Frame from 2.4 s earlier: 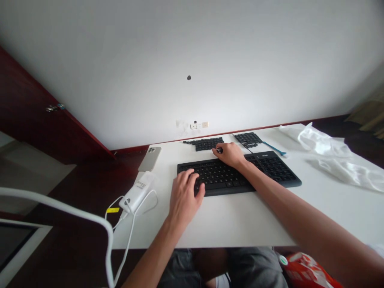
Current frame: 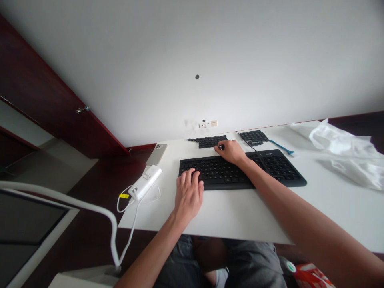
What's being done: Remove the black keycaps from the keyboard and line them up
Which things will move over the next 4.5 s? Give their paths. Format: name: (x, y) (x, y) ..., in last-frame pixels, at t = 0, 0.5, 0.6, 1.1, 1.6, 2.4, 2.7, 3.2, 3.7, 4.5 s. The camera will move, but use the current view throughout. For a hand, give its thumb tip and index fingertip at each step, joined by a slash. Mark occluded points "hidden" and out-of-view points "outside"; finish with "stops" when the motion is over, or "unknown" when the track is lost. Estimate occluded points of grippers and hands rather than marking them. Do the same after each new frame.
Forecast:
small black and silver prying tool: (221, 147) (213, 161) (209, 170) (199, 190) (207, 166) (201, 189) (200, 188) (219, 150) (221, 148) (222, 145)
left hand: (201, 182)/(201, 174) (199, 182)/(201, 173) (198, 184)/(201, 174) (201, 188)/(201, 175) (198, 185)/(200, 173) (200, 187)/(201, 174) (200, 186)/(201, 174) (197, 185)/(200, 173) (196, 187)/(200, 176) (207, 150)/(210, 144)
right hand: (216, 146)/(218, 149) (203, 170)/(214, 168) (203, 186)/(212, 179) (197, 202)/(202, 196) (198, 171)/(210, 173) (196, 200)/(203, 195) (195, 199)/(202, 196) (209, 150)/(217, 155) (214, 148)/(220, 153) (219, 146)/(224, 152)

